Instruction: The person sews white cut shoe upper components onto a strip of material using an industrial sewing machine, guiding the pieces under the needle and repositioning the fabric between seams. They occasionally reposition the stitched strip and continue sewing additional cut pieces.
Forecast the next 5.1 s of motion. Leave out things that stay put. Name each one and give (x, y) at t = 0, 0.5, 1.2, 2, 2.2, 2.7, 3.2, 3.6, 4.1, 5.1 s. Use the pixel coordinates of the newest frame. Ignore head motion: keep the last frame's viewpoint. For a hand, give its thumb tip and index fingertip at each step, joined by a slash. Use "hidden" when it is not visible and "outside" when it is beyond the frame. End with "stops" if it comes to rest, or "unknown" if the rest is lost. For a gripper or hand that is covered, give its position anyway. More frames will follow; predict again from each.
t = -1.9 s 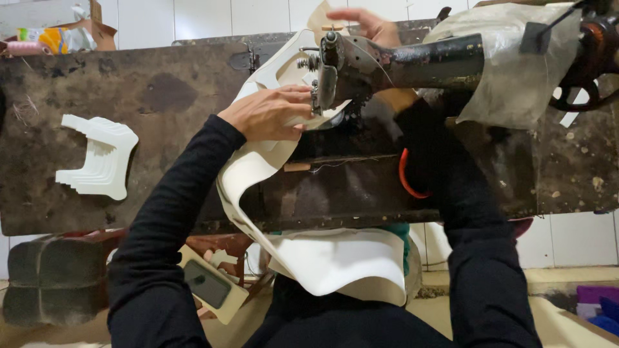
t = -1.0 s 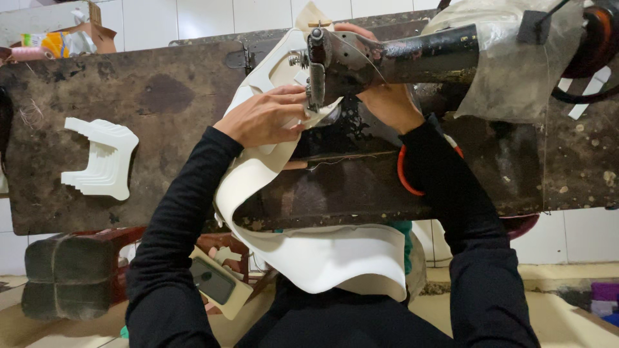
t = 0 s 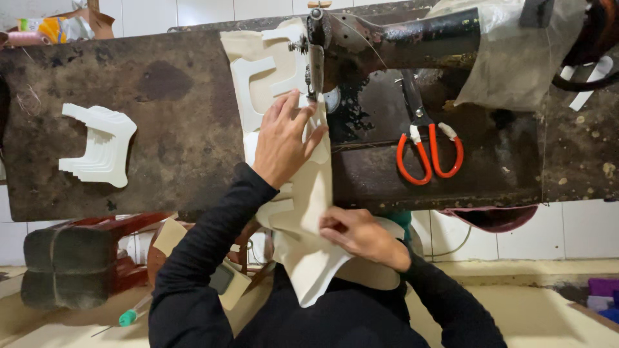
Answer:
long cream material strip: (305, 191) (320, 197) (331, 188) (317, 179) (313, 179) (308, 176) (301, 169) (293, 162) (306, 168) (336, 165)
left hand: (323, 130)/(311, 106) (322, 162)/(319, 125) (328, 146)/(321, 118) (318, 133)/(308, 103) (316, 127)/(306, 98) (310, 118)/(307, 85) (309, 111)/(311, 91) (303, 102)/(309, 89) (302, 99)/(305, 84) (309, 112)/(299, 92)
right hand: (325, 235)/(327, 225) (355, 236)/(355, 229) (357, 161)/(354, 139) (340, 122)/(330, 106) (341, 121)/(329, 104) (340, 120)/(329, 104) (353, 71)/(358, 75) (339, 67)/(339, 43) (341, 70)/(337, 63) (343, 69)/(337, 56)

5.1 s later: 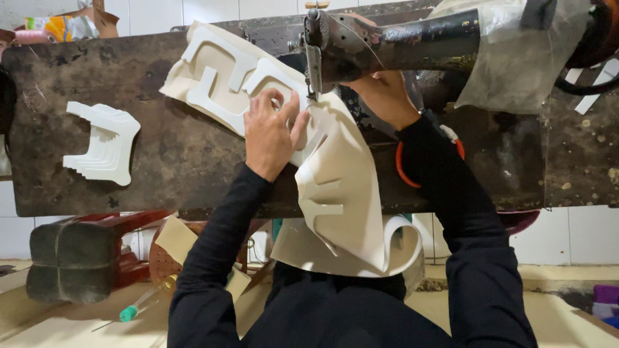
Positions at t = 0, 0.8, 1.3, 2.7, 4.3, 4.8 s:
long cream material strip: (334, 169) (331, 171) (307, 171) (295, 208) (309, 200) (311, 194)
sewing machine handwheel: (596, 35) (600, 32) (608, 41) (608, 41) hidden outside
white U-shaped shoe piece: hidden hidden hidden (313, 154) (318, 143) (321, 134)
left hand: (306, 116)/(296, 95) (299, 111)/(296, 90) (296, 98)/(293, 72) (300, 155)/(296, 140) (328, 140)/(321, 121) (328, 131)/(319, 114)
right hand: (341, 73)/(335, 59) (617, 16)/(608, 19) (605, 63)/(607, 58) (308, 236)/(314, 226) unknown

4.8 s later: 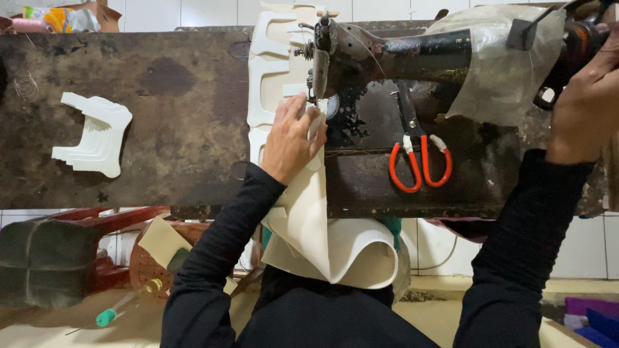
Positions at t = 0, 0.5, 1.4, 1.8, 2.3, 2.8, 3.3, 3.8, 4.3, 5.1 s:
long cream material strip: (304, 189) (298, 186) (263, 158) (260, 152) (264, 161) (293, 177) (315, 190) (318, 185) (318, 175) (304, 170)
sewing machine handwheel: (580, 44) (563, 53) stops
white U-shaped shoe piece: (315, 130) (312, 128) (296, 110) (294, 112) (294, 121) (306, 129) (317, 139) (316, 137) (317, 125) (310, 115)
left hand: (322, 128)/(315, 112) (317, 128)/(314, 113) (295, 116)/(294, 107) (294, 117)/(294, 111) (302, 119)/(301, 108) (313, 127)/(308, 112) (318, 153)/(321, 130) (317, 154)/(311, 128) (318, 145)/(312, 119) (309, 126)/(301, 102)
right hand: (609, 51)/(604, 33) (558, 88)/(561, 82) (345, 80)/(344, 60) (334, 70)/(338, 18) (341, 82)/(337, 72) (320, 183)/(324, 168) (338, 227)/(340, 222) (342, 167)/(343, 155) (333, 119)/(323, 109) (336, 121)/(325, 110)

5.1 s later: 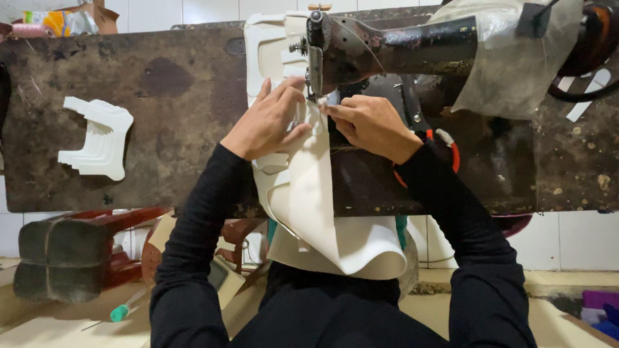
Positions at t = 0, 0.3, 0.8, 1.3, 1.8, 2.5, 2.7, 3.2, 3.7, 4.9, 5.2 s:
long cream material strip: (305, 172) (304, 168) (294, 163) (285, 154) (309, 161) (342, 155) (343, 154) (341, 155) (311, 158) (286, 167) (291, 201)
white U-shaped shoe piece: (309, 114) (308, 111) (297, 103) (296, 97) (290, 101) (292, 100) (293, 99) (290, 100) (276, 98) (239, 117) (243, 116)
white U-shaped shoe piece: hidden hidden hidden hidden hidden hidden hidden hidden hidden (223, 118) (298, 153)
left hand: (309, 126)/(299, 101) (304, 122)/(300, 97) (300, 111)/(305, 91) (294, 97)/(305, 87) (295, 103)/(298, 86) (304, 114)/(296, 100) (303, 118)/(296, 105) (298, 115)/(295, 99) (296, 101)/(299, 79) (222, 140)/(214, 137) (300, 156)/(295, 144)
right hand: (337, 120)/(324, 109) (335, 118)/(323, 108) (348, 89)/(352, 91) (333, 74)/(332, 62) (338, 75)/(335, 75) (337, 71)/(331, 61) (337, 75)/(334, 65) (508, 69)/(496, 70) (590, 27)/(597, 15) (308, 171)/(311, 160) (312, 194)/(318, 188)

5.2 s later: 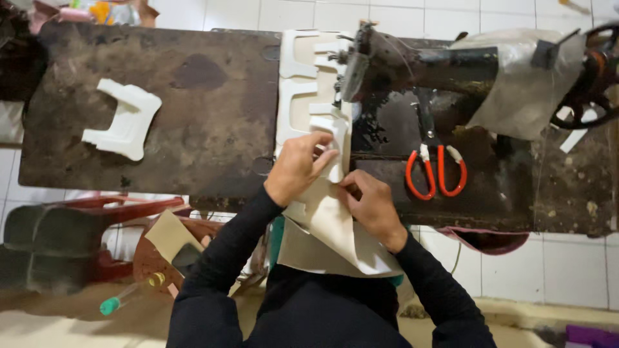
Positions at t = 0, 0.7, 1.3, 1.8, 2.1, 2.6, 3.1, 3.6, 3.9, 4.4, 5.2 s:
long cream material strip: (319, 193) (334, 192) (336, 199) (330, 175) (333, 174) (320, 169) (304, 141) (303, 138) (298, 144) (313, 159) (343, 174)
white U-shaped shoe piece: (284, 108) (297, 103) (299, 106) (297, 91) (299, 92) (299, 84) (316, 62) (317, 60) (313, 65) (297, 76) (292, 100)
white U-shaped shoe piece: (334, 147) (346, 147) (352, 142) (345, 127) (347, 128) (341, 121) (326, 110) (327, 113) (327, 114) (334, 124) (353, 139)
left hand: (335, 149)/(331, 138) (339, 137)/(343, 130) (362, 142)/(355, 122) (356, 132)/(351, 113) (358, 132)/(353, 113) (345, 129)/(347, 113) (329, 116)/(333, 106) (327, 119)/(328, 111) (330, 118)/(331, 110) (343, 128)/(342, 112) (354, 154)/(353, 129)
right hand: (337, 189)/(343, 185) (346, 190)/(355, 168) (348, 181)/(358, 161) unknown

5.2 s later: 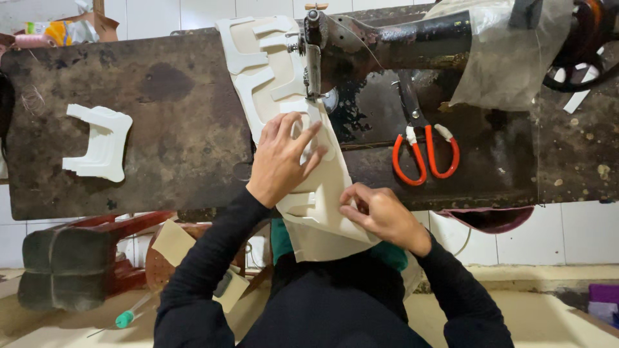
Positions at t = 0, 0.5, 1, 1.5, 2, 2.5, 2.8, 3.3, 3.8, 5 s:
long cream material strip: (314, 172) (319, 169) (313, 159) (304, 160) (299, 160) (297, 143) (293, 138) (290, 140) (320, 141) (325, 138)
white U-shaped shoe piece: (246, 101) (247, 96) (253, 75) (255, 59) (257, 45) (258, 43) (264, 36) (263, 37) (244, 60) (240, 76)
white U-shaped shoe piece: (319, 133) (319, 125) (315, 117) (309, 110) (305, 105) (301, 100) (300, 96) stops
left hand: (322, 149)/(318, 123) (324, 143)/(318, 114) (314, 136)/(311, 111) (309, 123)/(300, 99) (305, 117)/(297, 92) (300, 110)/(301, 89) (298, 102)/(303, 88) (293, 96)/(301, 82) (301, 112)/(297, 97) (302, 112)/(298, 100)
right hand: (342, 211)/(345, 201) (338, 127)/(333, 113) (336, 120)/(323, 105) (330, 140)/(324, 124) (329, 282)/(309, 276) (344, 72)/(345, 70) (340, 69)/(337, 52) (342, 75)/(337, 70) (340, 77)/(334, 65) (490, 63)/(481, 51)

